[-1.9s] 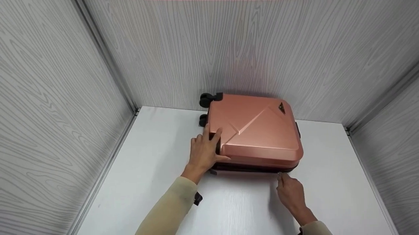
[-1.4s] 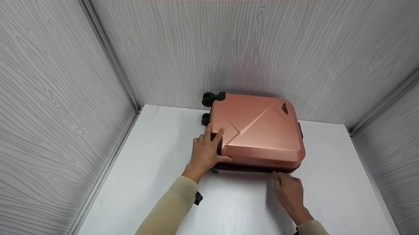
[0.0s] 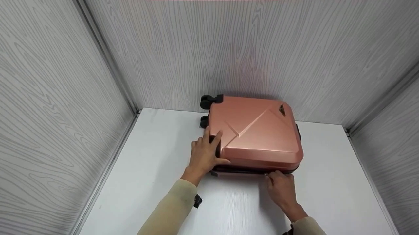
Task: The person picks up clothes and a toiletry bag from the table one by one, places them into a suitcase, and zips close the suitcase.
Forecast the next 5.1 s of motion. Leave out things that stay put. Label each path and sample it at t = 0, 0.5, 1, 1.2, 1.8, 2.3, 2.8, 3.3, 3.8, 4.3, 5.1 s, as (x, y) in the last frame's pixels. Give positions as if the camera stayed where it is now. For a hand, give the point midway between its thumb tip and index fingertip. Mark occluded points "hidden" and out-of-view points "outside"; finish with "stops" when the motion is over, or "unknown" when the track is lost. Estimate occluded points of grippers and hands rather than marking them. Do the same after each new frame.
right hand: (265, 174) (262, 174) (261, 174) (261, 174) (260, 174) (256, 174) (255, 174) (249, 174) (251, 174) (250, 173) (247, 171)

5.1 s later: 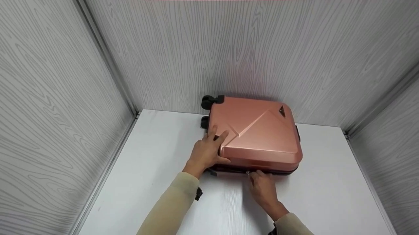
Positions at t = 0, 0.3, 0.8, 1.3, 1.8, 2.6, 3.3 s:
right hand: (246, 173) (245, 173) (237, 172) (228, 172) (223, 173) (221, 173) unknown

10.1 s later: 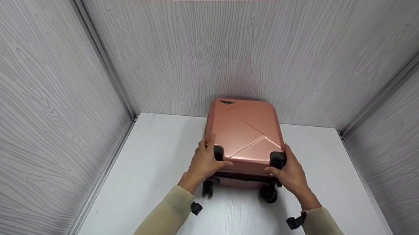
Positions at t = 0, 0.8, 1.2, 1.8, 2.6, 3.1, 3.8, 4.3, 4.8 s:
right hand: (272, 152) (285, 151) (279, 158) (284, 161) (282, 161) (282, 170) (276, 176) stops

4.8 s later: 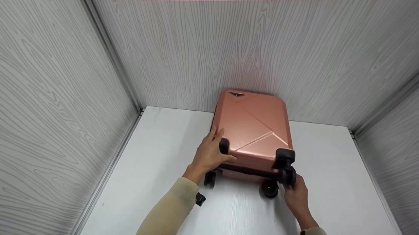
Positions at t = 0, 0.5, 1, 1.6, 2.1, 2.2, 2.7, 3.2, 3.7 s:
right hand: (283, 173) (288, 170) (281, 171) (270, 177) (265, 175) (266, 175) (264, 177) stops

